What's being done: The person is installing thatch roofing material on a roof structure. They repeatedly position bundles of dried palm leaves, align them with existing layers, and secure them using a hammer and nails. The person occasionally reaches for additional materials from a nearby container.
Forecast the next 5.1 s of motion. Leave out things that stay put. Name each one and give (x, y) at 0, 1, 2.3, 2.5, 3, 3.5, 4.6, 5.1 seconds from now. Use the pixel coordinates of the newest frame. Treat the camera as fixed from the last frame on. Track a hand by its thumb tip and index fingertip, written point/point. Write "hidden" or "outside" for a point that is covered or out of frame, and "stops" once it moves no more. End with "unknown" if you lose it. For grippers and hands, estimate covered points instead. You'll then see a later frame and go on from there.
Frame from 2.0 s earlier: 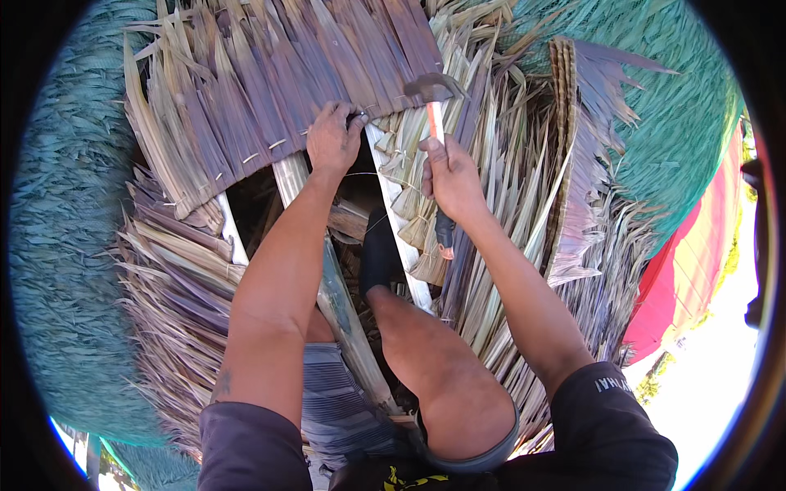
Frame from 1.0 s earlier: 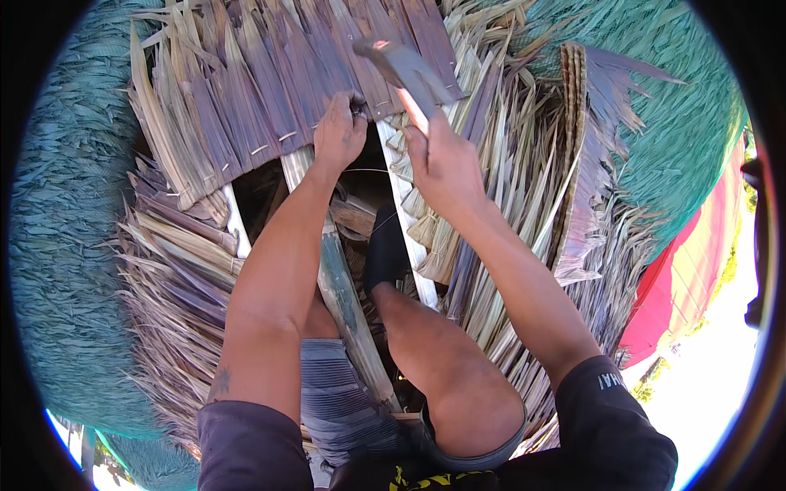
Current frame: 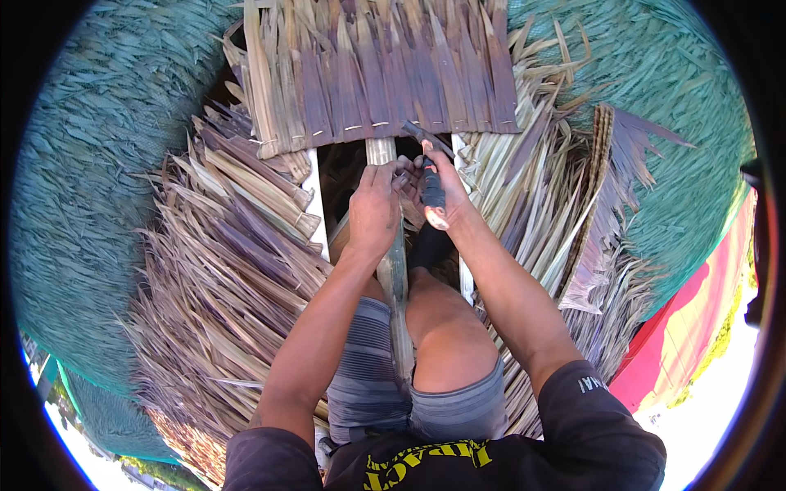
claw hammer with black-wrapped grip: (430, 169) (335, 139) (422, 160) (439, 149) (424, 138) (408, 153) (298, 444) (299, 454)
left hand: (396, 180)/(397, 170) (302, 153)/(302, 134) (397, 184)/(397, 175) (362, 145)/(359, 140) (378, 133)/(378, 125) (364, 128)/(371, 114) (310, 462)/(309, 450) (331, 443)/(325, 431)
right hand: (428, 143)/(419, 161) (342, 164)/(351, 154) (423, 145)/(407, 150) (430, 157)/(427, 165) (429, 165)/(436, 160) (412, 171)/(422, 172) (316, 457)/(325, 435) (316, 464)/(331, 448)

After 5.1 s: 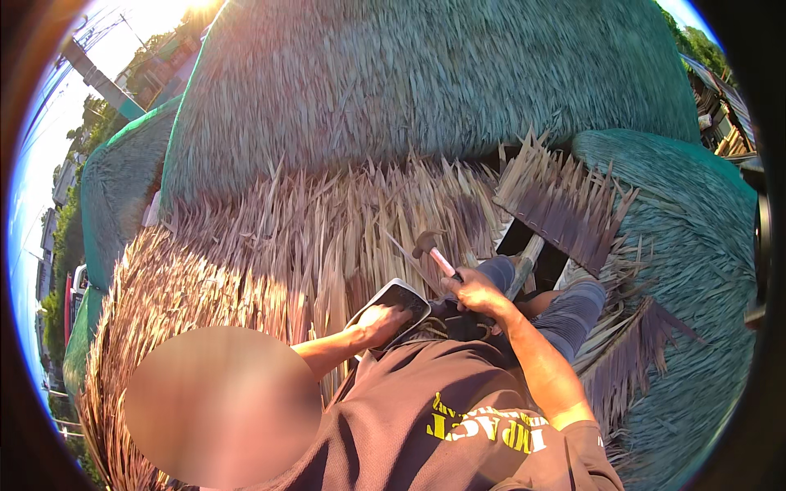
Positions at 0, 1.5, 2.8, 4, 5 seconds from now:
claw hammer with black-wrapped grip: (443, 264) (575, 391) (569, 380) (583, 398) (604, 284)
dried palm thatch panel: (632, 356) (632, 356) (621, 366) (633, 364) (556, 220)
left hand: (400, 327)/(408, 316) (612, 351)/(613, 350) (600, 349)/(600, 347) (613, 351)/(613, 349) (536, 227)/(535, 225)
right hand: (443, 280)/(453, 288) (581, 380)/(574, 379) (580, 378)/(574, 368) (591, 390)/(588, 389) (601, 280)/(596, 288)

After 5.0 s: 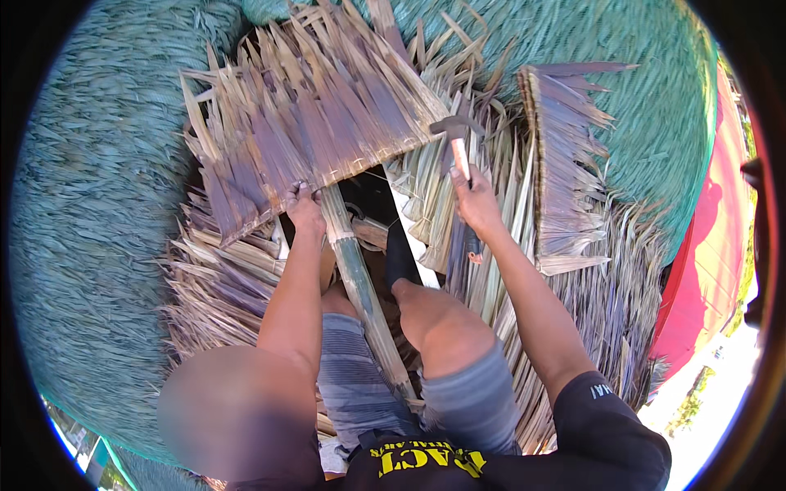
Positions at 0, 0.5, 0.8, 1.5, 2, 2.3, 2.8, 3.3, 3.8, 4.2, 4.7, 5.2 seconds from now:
claw hammer with black-wrapped grip: (461, 160) (406, 166) (411, 170) (410, 164) (412, 162) (417, 163) (404, 167) (347, 182) (303, 212) (296, 216) (287, 223) (289, 200)
dried palm thatch panel: (313, 129) (319, 146) stops
left hand: (303, 182)/(299, 180) (309, 189)/(307, 188) (311, 191)/(309, 189) (383, 167)/(378, 163) (384, 167)/(379, 163) (372, 167)/(370, 153) (366, 161)/(362, 144) (339, 208)/(331, 200) (256, 230)/(254, 222) (280, 221)/(277, 215) (281, 219)/(277, 215) (271, 220)/(267, 208)
right hand: (453, 167)/(455, 172) (408, 176)/(419, 175) (414, 180)/(424, 180) (416, 182)/(426, 183) (411, 177)/(424, 174) (411, 168)/(420, 164) (398, 171)/(406, 183) (343, 163)/(337, 182) (290, 208)/(297, 222) (295, 229)/(316, 234) (290, 234)/(305, 235) (284, 218)/(299, 217)

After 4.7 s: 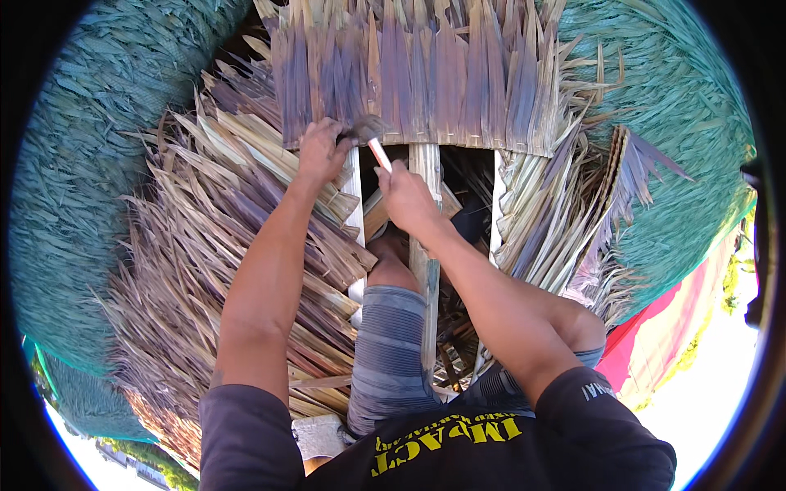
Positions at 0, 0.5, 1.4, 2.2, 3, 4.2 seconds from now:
claw hammer with black-wrapped grip: (379, 155) (403, 130) (479, 185) (472, 175) (447, 139) (605, 293)
left hand: (351, 140)/(346, 133) (335, 136)/(338, 119) (459, 201)/(457, 189) (410, 132)/(408, 125) (395, 131)/(408, 109) (608, 307)/(613, 302)
right hand: (382, 171)/(395, 179) (390, 150)/(401, 155) (495, 158)/(484, 181) (464, 171)/(459, 194) (443, 161)/(452, 167) (617, 279)/(616, 292)

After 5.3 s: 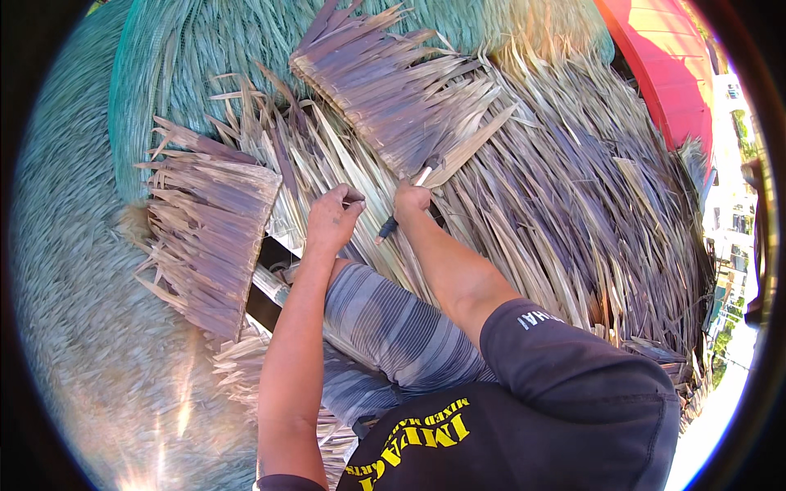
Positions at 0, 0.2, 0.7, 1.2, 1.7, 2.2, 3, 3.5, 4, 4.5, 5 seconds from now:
claw hammer with black-wrapped grip: (415, 188) (416, 181) (409, 178) (395, 152) (280, 158) (281, 222) (270, 219) (272, 222) (270, 222) (237, 279) (255, 302)
dried palm thatch panel: (393, 96) (389, 92) (384, 90) (266, 112) (215, 255) (231, 258) (224, 261) stops
left hand: (361, 205)/(356, 199) (363, 206)/(358, 201) (365, 209)/(358, 203) (245, 203)/(243, 200) (234, 280)/(232, 281) (259, 271)/(259, 270) (274, 232)/(271, 229) (272, 237)/(267, 230) (266, 240)/(258, 231) (241, 296)/(232, 294) (252, 332)/(247, 328)
right hand: (403, 180)/(412, 192) (408, 165)/(404, 177) (411, 150)/(405, 162) (370, 157)/(382, 164) (270, 175)/(278, 172) (279, 227)/(292, 220) (274, 227)/(284, 220) (270, 235)/(278, 226) (258, 223)/(271, 229) (221, 270)/(226, 281) (246, 303)/(257, 309)

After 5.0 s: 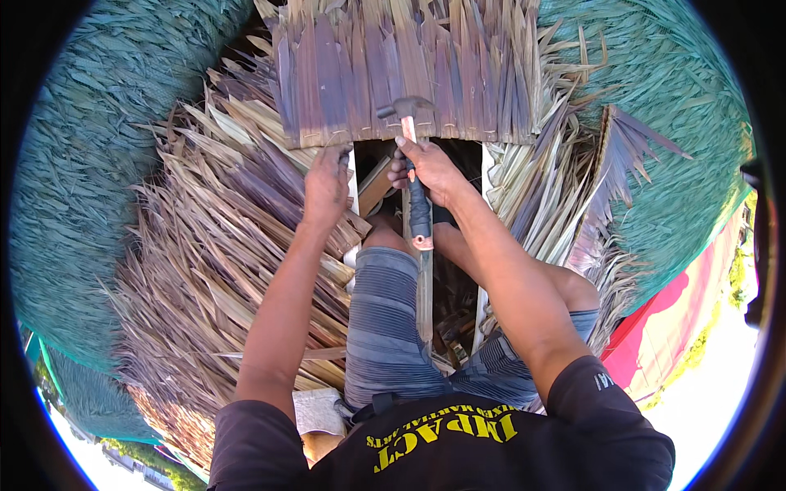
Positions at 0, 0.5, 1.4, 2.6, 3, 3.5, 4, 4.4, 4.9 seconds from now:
claw hammer with black-wrapped grip: (411, 153) (383, 141) (373, 149) (618, 276) (606, 285) (550, 280) (523, 257) (531, 261) (552, 295)
dried palm thatch panel: (617, 184) (617, 184) (617, 184) (617, 184) (617, 184) (617, 184) (592, 200) (598, 203) (614, 228)
handful of nails: hidden hidden hidden hidden hidden hidden (588, 273) (588, 271) (590, 252)
left hand: (347, 159)/(346, 148) (345, 137)/(344, 127) (330, 137)/(336, 115) (599, 285)/(613, 278) (620, 306)/(628, 304) (595, 277)/(596, 268) (589, 281)/(586, 269) (591, 279)/(586, 268) (592, 261)/(588, 252)
right hand: (400, 138)/(396, 157) (383, 155)/(395, 164) (376, 151)/(386, 153) (628, 243)/(626, 259) (619, 277)/(619, 271) (559, 270)/(555, 267) (535, 248)/(528, 250) (543, 249)/(539, 252) (572, 279)/(566, 284)

